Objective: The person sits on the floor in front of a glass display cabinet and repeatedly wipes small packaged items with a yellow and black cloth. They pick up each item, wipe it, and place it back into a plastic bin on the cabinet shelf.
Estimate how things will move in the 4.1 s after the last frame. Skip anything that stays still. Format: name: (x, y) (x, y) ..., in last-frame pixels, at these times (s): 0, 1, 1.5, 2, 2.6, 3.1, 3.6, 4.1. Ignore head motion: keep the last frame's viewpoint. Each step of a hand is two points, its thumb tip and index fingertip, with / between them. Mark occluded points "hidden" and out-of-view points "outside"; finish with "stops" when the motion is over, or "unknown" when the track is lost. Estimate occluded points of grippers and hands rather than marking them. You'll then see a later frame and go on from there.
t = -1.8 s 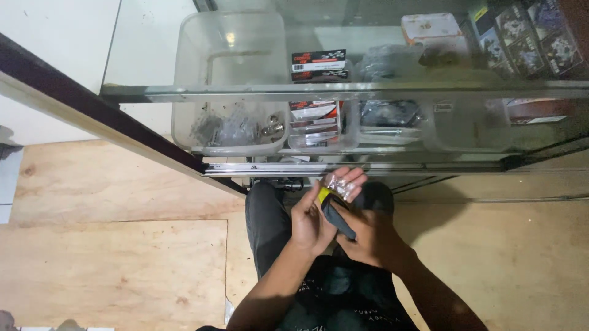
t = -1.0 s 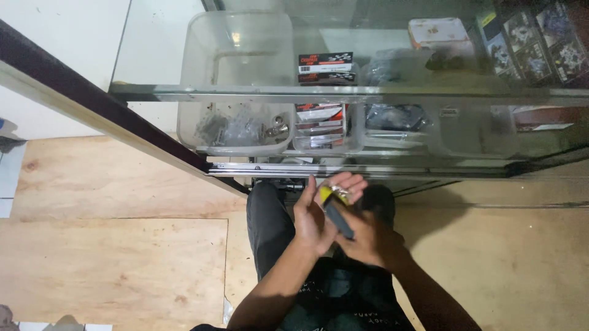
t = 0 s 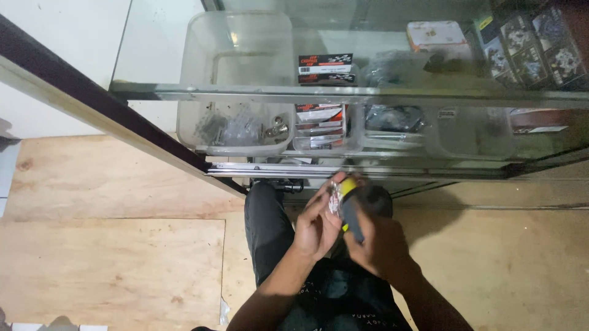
yellow and black cloth: (350, 208) (334, 224) (336, 207) (343, 212) (348, 209) (346, 204) (348, 200) (338, 229)
small clear plastic parts packet: (335, 199) (333, 190) (336, 186) (344, 190) (338, 208) (336, 211) (335, 205) (330, 184)
left hand: (328, 198)/(345, 174) (312, 186)/(340, 176) (320, 186)/(337, 173) (330, 192)/(348, 177) (344, 208)/(356, 193) (344, 222)/(359, 190) (344, 225)/(358, 187) (318, 183)/(336, 168)
right hand: (351, 238)/(354, 208) (337, 243)/(326, 212) (333, 231)/(334, 203) (346, 235)/(341, 201) (351, 236)/(352, 194) (348, 230)/(350, 185) (348, 227)/(351, 186) (345, 260)/(333, 222)

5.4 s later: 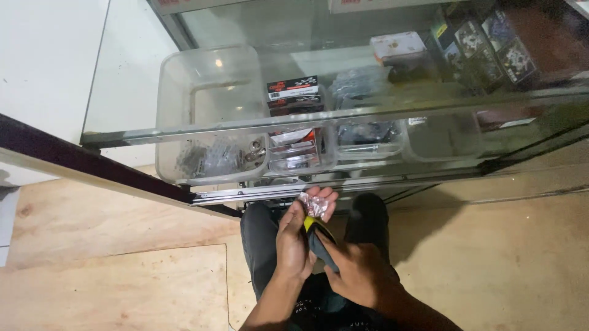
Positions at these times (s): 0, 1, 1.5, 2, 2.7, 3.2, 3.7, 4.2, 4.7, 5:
yellow and black cloth: (319, 242) (317, 242) (353, 227) (345, 230) (345, 219) (344, 213) (388, 224) (429, 212) (427, 222) (422, 222)
small clear plastic parts packet: (314, 204) (317, 208) (329, 216) (324, 224) (312, 209) (318, 211) (370, 215) (411, 171) hidden hidden
left hand: (297, 203)/(317, 189) (286, 201)/(322, 192) (331, 226)/(325, 186) (318, 215)/(325, 194) (293, 204)/(309, 189) (305, 208)/(320, 192) (363, 213)/(370, 189) (400, 176)/(406, 176) (416, 91)/(431, 63) (421, 89)/(418, 88)
right hand: (331, 270)/(317, 228) (328, 267)/(306, 237) (336, 235)/(336, 215) (336, 238)/(332, 219) (345, 245)/(344, 210) (346, 240)/(345, 202) (368, 232)/(379, 206) (400, 206)/(413, 205) (408, 217)/(416, 211) (403, 218)/(414, 211)

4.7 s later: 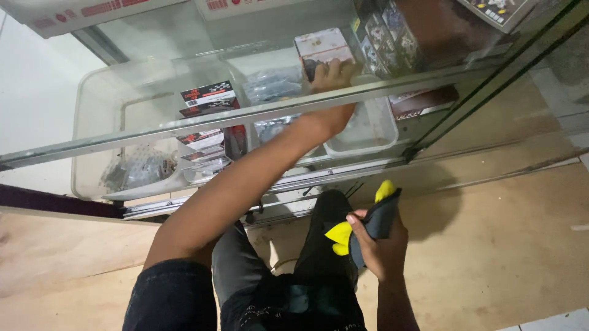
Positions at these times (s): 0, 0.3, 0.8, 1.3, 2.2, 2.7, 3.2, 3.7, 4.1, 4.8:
yellow and black cloth: (371, 223) (368, 224) (372, 225) (369, 225) (374, 230) (379, 236) (350, 246) (302, 254) (249, 248) (263, 238)
small clear plastic parts packet with barcode label: hidden hidden hidden hidden hidden hidden hidden (181, 223) (203, 248) (225, 235)
left hand: (349, 91)/(358, 63) (355, 89)/(352, 88) (357, 94)/(362, 76) (355, 93)/(358, 75) (366, 111)/(372, 89) (346, 181)/(365, 175) (154, 170)/(136, 169) (176, 229)/(169, 237) (201, 238)/(204, 231) (207, 227)/(242, 209)
right hand: (351, 220)/(360, 214) (348, 221)/(360, 213) (355, 222)/(366, 214) (351, 222)/(363, 216) (355, 226)/(366, 220) (364, 232)/(380, 216) (337, 245)/(345, 232) (290, 266)/(294, 252) (242, 267)/(239, 240) (264, 258)/(259, 229)

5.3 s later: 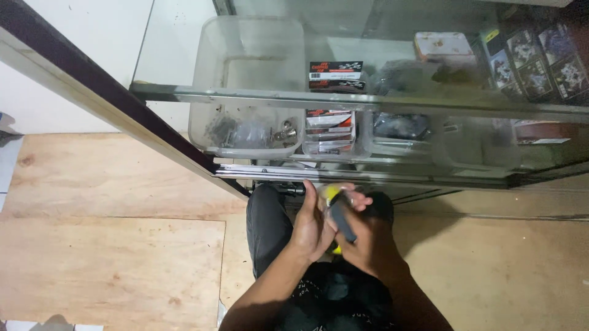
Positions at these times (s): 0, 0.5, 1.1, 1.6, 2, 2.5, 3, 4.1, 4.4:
yellow and black cloth: (339, 215) (329, 222) (342, 221) (348, 236) (367, 231) (351, 226) (358, 219) (341, 217) (360, 200)
small clear plastic parts packet with barcode label: (334, 196) (334, 202) (335, 191) (340, 196) (330, 199) (336, 199) (337, 204) (354, 198) (340, 208)
left hand: (302, 182)/(352, 185) (297, 184)/(350, 192) (316, 184)/(349, 184) (322, 181)/(358, 185) (310, 182)/(346, 179) (324, 183)/(359, 182) (323, 192)/(348, 187) (335, 198)/(359, 198) (324, 202)/(343, 195)
right hand: (344, 233)/(333, 206) (335, 240)/(324, 213) (349, 239)/(335, 211) (349, 245)/(336, 229) (367, 236)/(369, 233) (351, 246)/(345, 218) (360, 243)/(359, 215) (344, 237)/(338, 205) (352, 220)/(359, 183)

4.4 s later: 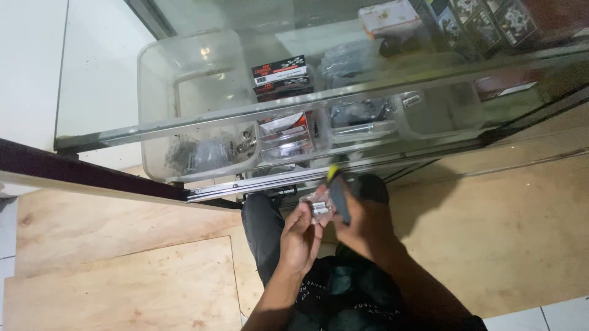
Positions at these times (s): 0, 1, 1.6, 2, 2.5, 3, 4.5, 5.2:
yellow and black cloth: (338, 195) (326, 239) (357, 228) (339, 204) (344, 201) (342, 211) (321, 212) (313, 219)
small clear plastic parts packet with barcode label: (319, 207) (323, 204) (317, 198) (318, 198) (314, 194) (312, 193) (328, 189) (322, 196)
left hand: (302, 205)/(321, 193) (295, 186)/(336, 182) (302, 187)/(324, 178) (304, 195)/(320, 186) (293, 189)/(319, 175) (291, 190)/(319, 175) (296, 190)/(323, 184) (277, 187)/(330, 181)
right hand: (333, 216)/(334, 178) (333, 258)/(329, 251) (361, 242)/(357, 230) (335, 221)/(330, 202) (346, 228)/(344, 197) (342, 239)/(344, 204) (334, 237)/(314, 209) (318, 247)/(303, 213)

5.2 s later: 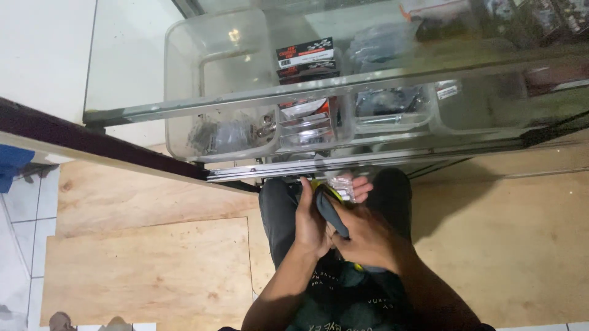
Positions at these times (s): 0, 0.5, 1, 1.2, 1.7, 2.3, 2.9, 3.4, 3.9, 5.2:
yellow and black cloth: (330, 211) (347, 187) (361, 192) (369, 206) (381, 209) (355, 230) (362, 220) (349, 216) (349, 209) (345, 216)
small clear plastic parts packet with barcode label: (341, 188) (329, 190) (329, 189) (336, 192) (342, 199) (349, 196) (334, 188) (336, 188) (331, 194) (339, 188)
left hand: (296, 176)/(351, 174) (307, 190)/(327, 184) (303, 185)/(330, 173) (315, 181)/(338, 177) (294, 179)/(337, 163) (337, 193)/(346, 171) (327, 191)/(341, 170) (322, 189)/(348, 177) (326, 188)/(348, 178) (304, 181)/(344, 180)
right hand: (334, 239)/(320, 204) (346, 215)/(349, 201) (360, 216)/(361, 199) (367, 224)/(376, 206) (353, 209)/(364, 202) (346, 219)/(350, 198) (349, 233)/(349, 217) (348, 235)/(343, 208) (349, 228)/(343, 204) (357, 238)/(340, 206)

